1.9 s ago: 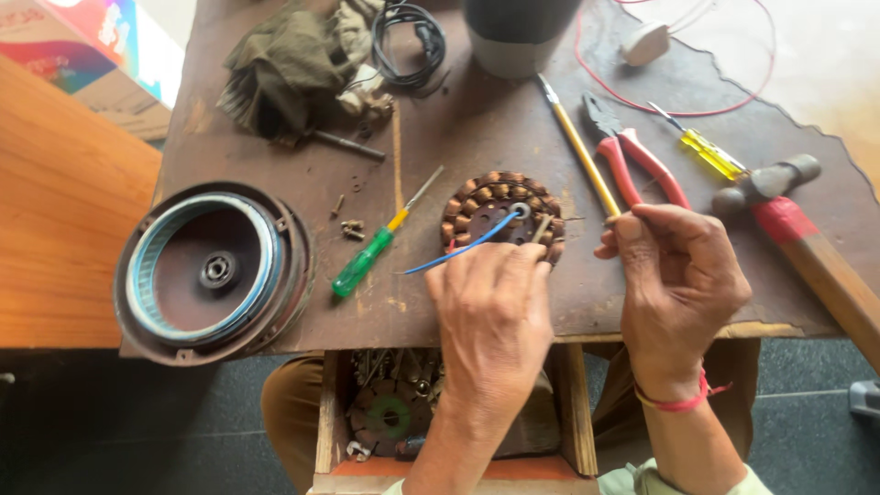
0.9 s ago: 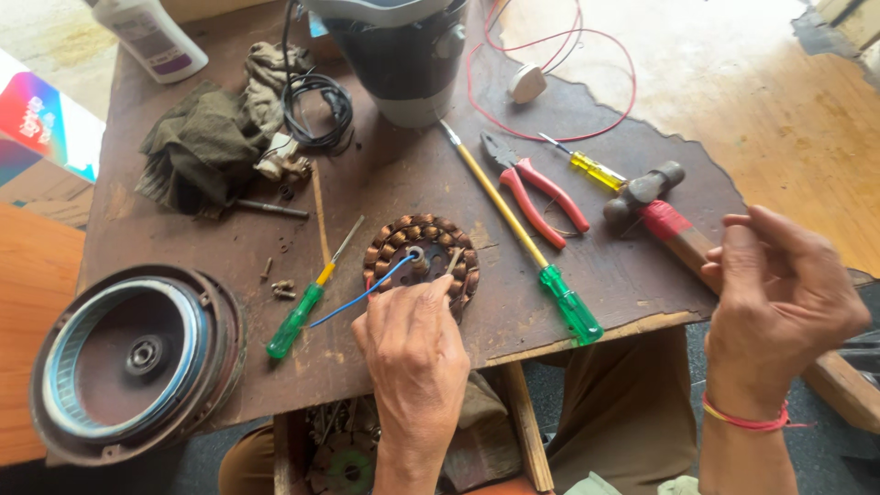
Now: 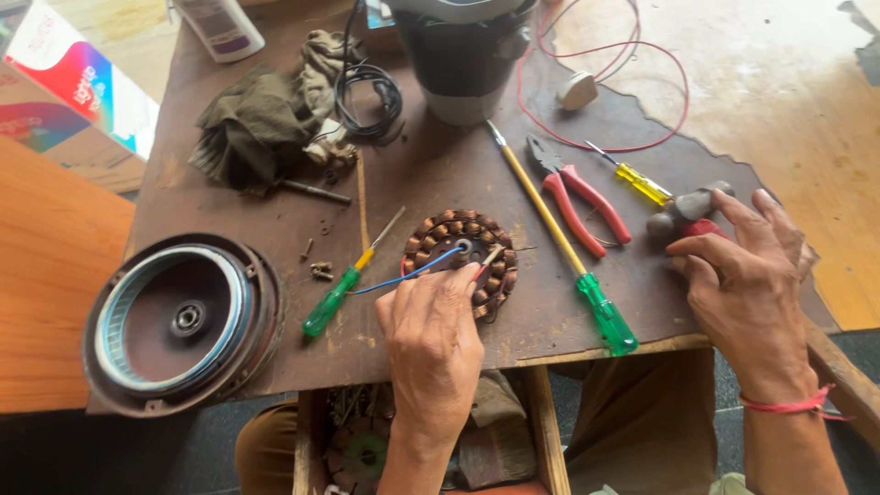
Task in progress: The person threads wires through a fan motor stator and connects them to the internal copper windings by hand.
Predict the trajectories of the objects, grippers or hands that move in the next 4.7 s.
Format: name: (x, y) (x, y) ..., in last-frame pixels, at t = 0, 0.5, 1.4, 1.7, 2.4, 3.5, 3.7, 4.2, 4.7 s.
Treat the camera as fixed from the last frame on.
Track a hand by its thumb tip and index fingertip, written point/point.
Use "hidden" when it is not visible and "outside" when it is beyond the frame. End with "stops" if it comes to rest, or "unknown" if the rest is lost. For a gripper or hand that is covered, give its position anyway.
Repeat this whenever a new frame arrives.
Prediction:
short red lead wire: (478, 274) (487, 280) (503, 293) (510, 296) (511, 322) (511, 306) stops
left hand: (472, 284)/(473, 261) (489, 306)/(507, 271) (452, 351)/(472, 323) (451, 348)/(469, 317) (454, 339)/(465, 313) (488, 359)/(490, 336) (483, 347)/(480, 330) (409, 330)/(427, 298) (478, 307)/(473, 290)
right hand: (684, 266)/(670, 254) (520, 296)/(508, 269) (507, 347)/(479, 319) (519, 338)/(495, 324) (548, 332)/(520, 326) (522, 366)/(504, 349) (515, 368)/(501, 352) (541, 335)/(537, 320) (530, 338)/(532, 320)

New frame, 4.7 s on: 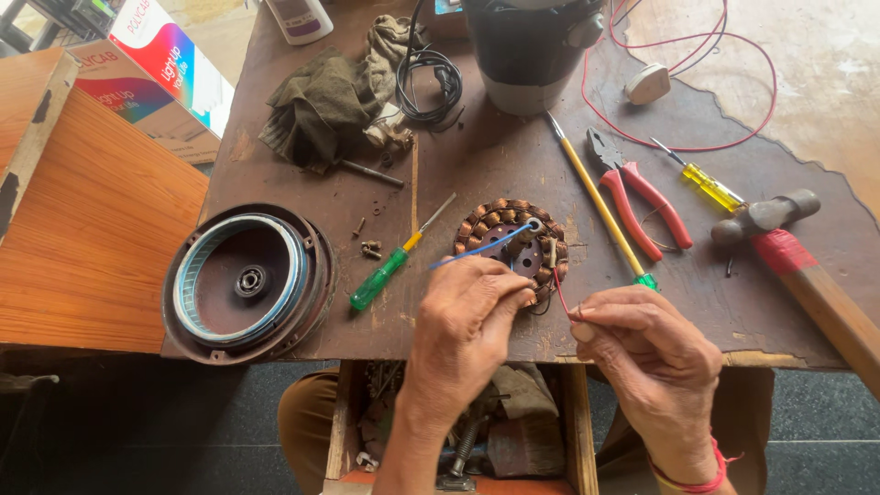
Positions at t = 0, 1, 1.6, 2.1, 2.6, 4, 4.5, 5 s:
short red lead wire: (562, 298) (575, 304) (592, 307) (597, 310) (576, 317) (577, 303) (564, 309) hidden
short black lead wire: (540, 308) (540, 308) (559, 292) (563, 296) (551, 316) hidden hidden hidden
left hand: (529, 296)/(525, 278) (501, 327)/(501, 313) (553, 304)/(546, 294) (560, 313)/(555, 311) (550, 326)/(541, 322) (534, 302)/(539, 281) (521, 303)/(533, 291) (512, 313)/(513, 303)
right hand: (579, 332)/(583, 315) (624, 321)/(626, 311) (638, 332)/(655, 326) (647, 313)/(662, 310) (640, 309)/(649, 298) (625, 333)/(630, 324) (617, 333)/(609, 311) (561, 302)/(543, 280)

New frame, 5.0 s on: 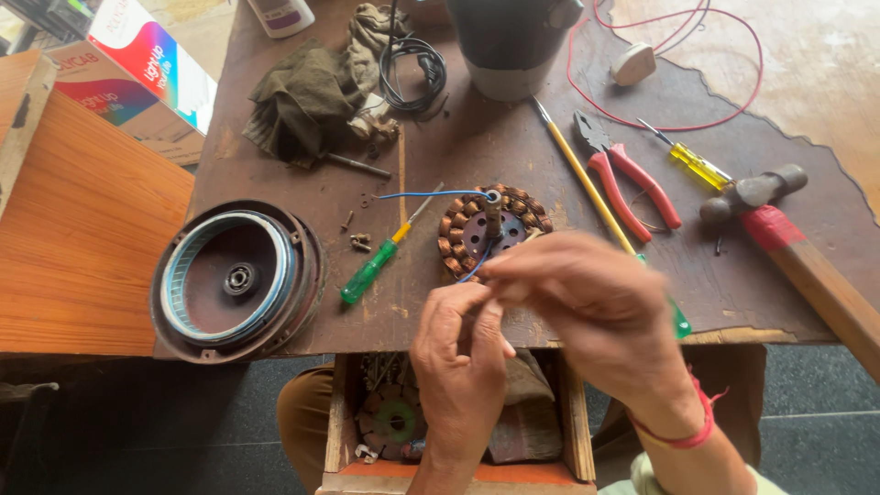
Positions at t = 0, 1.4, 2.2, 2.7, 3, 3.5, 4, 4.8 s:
short red lead wire: hidden (483, 286) (520, 251) (521, 260) (524, 255) (518, 252) (517, 261) (516, 265)
short black lead wire: hidden (531, 271) (572, 223) (545, 264) (544, 267) (542, 273) (541, 279) hidden
short grey lead wire: (486, 297) (486, 297) hidden hidden hidden hidden hidden (525, 289)
left hand: (495, 302)/(495, 292) (505, 325)/(494, 325) (520, 258)/(507, 255) (519, 299)/(534, 268) (533, 296)/(544, 271) (524, 294)/(540, 270) (520, 299)/(522, 268) (508, 293)/(486, 239)
right hand: (540, 290)/(520, 267) (546, 271)/(543, 252) (558, 253)/(559, 232) (557, 260)/(552, 245) (560, 267)/(551, 249) (558, 280)/(555, 262) (575, 269)/(559, 256) (557, 278)/(559, 265)

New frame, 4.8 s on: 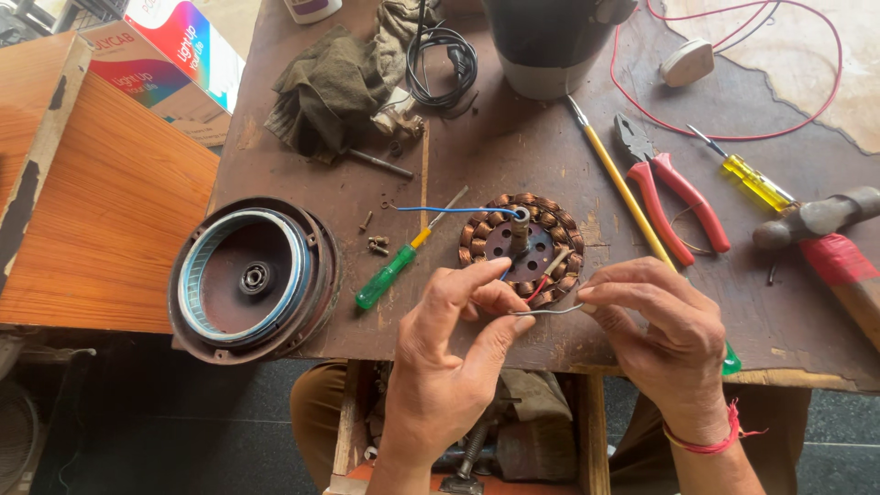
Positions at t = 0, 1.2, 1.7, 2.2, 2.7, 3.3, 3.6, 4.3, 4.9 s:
short grey lead wire: (547, 311) hidden (547, 301) (562, 289) (544, 283) (549, 282) (540, 280) (554, 282) (562, 285)
left hand: (526, 320)/(504, 262) (558, 299)/(549, 281) (526, 284)/(527, 270) (538, 283)/(536, 249) (521, 272)/(523, 259) (514, 270)/(510, 253) (506, 270)/(504, 253) (524, 274)/(525, 259) (543, 254)/(538, 225)
right hand: (584, 302)/(587, 290) (621, 287)/(628, 257) (579, 298)/(577, 273) (570, 300)/(575, 277) (583, 300)/(575, 272) (568, 291)/(574, 274) (572, 292)/(576, 272) (569, 299)/(572, 273) (565, 301)/(573, 279)

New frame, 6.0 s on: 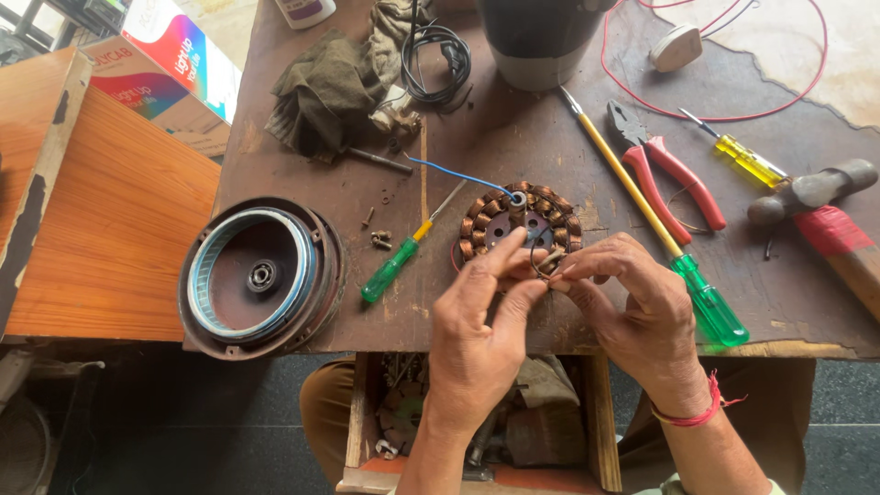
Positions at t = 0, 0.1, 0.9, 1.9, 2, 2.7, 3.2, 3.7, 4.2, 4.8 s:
short black lead wire: (535, 267) (533, 265) (587, 212) (579, 222) (596, 220) (596, 220) hidden hidden hidden hidden
short grey lead wire: hidden hidden hidden (515, 263) (510, 265) (513, 249) (506, 267) (501, 282) (480, 269) (482, 273)
left hand: (541, 283)/(528, 228) (546, 287)/(528, 230) (570, 279)/(565, 208) (548, 260)/(516, 209) (541, 260)/(512, 217) (530, 273)/(499, 223) (527, 273)/(433, 225) (497, 323)/(405, 302) (507, 265)/(513, 256) (510, 277)/(502, 267)
right hand: (557, 281)/(569, 268) (556, 281)/(568, 269) (573, 249)/(606, 153) (595, 237)/(594, 208) (588, 257)/(585, 238) (543, 285)/(550, 265) (543, 285)/(552, 269) (550, 278)/(559, 264) (543, 288)/(549, 273) (530, 288)/(538, 267)

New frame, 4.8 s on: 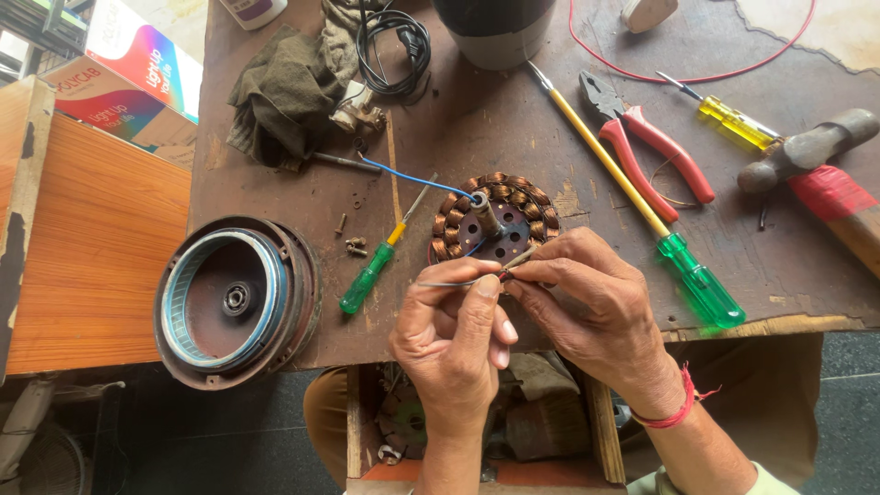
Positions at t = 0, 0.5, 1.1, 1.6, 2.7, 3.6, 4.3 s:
short grey lead wire: (457, 283) (496, 291) (524, 263) (529, 245) hidden (492, 274) hidden
left hand: (487, 286)/(477, 275) (485, 286)/(482, 262) (488, 290)/(481, 260) (484, 288)/(489, 260) (506, 266)/(506, 267) (504, 260)/(500, 254) (507, 246)/(493, 233)
right hand: (512, 292)/(517, 270) (512, 300)/(515, 283) (544, 287)/(539, 268) (564, 265)/(562, 242) (566, 263)/(563, 249) (549, 263)/(532, 247) (526, 280)/(532, 258)

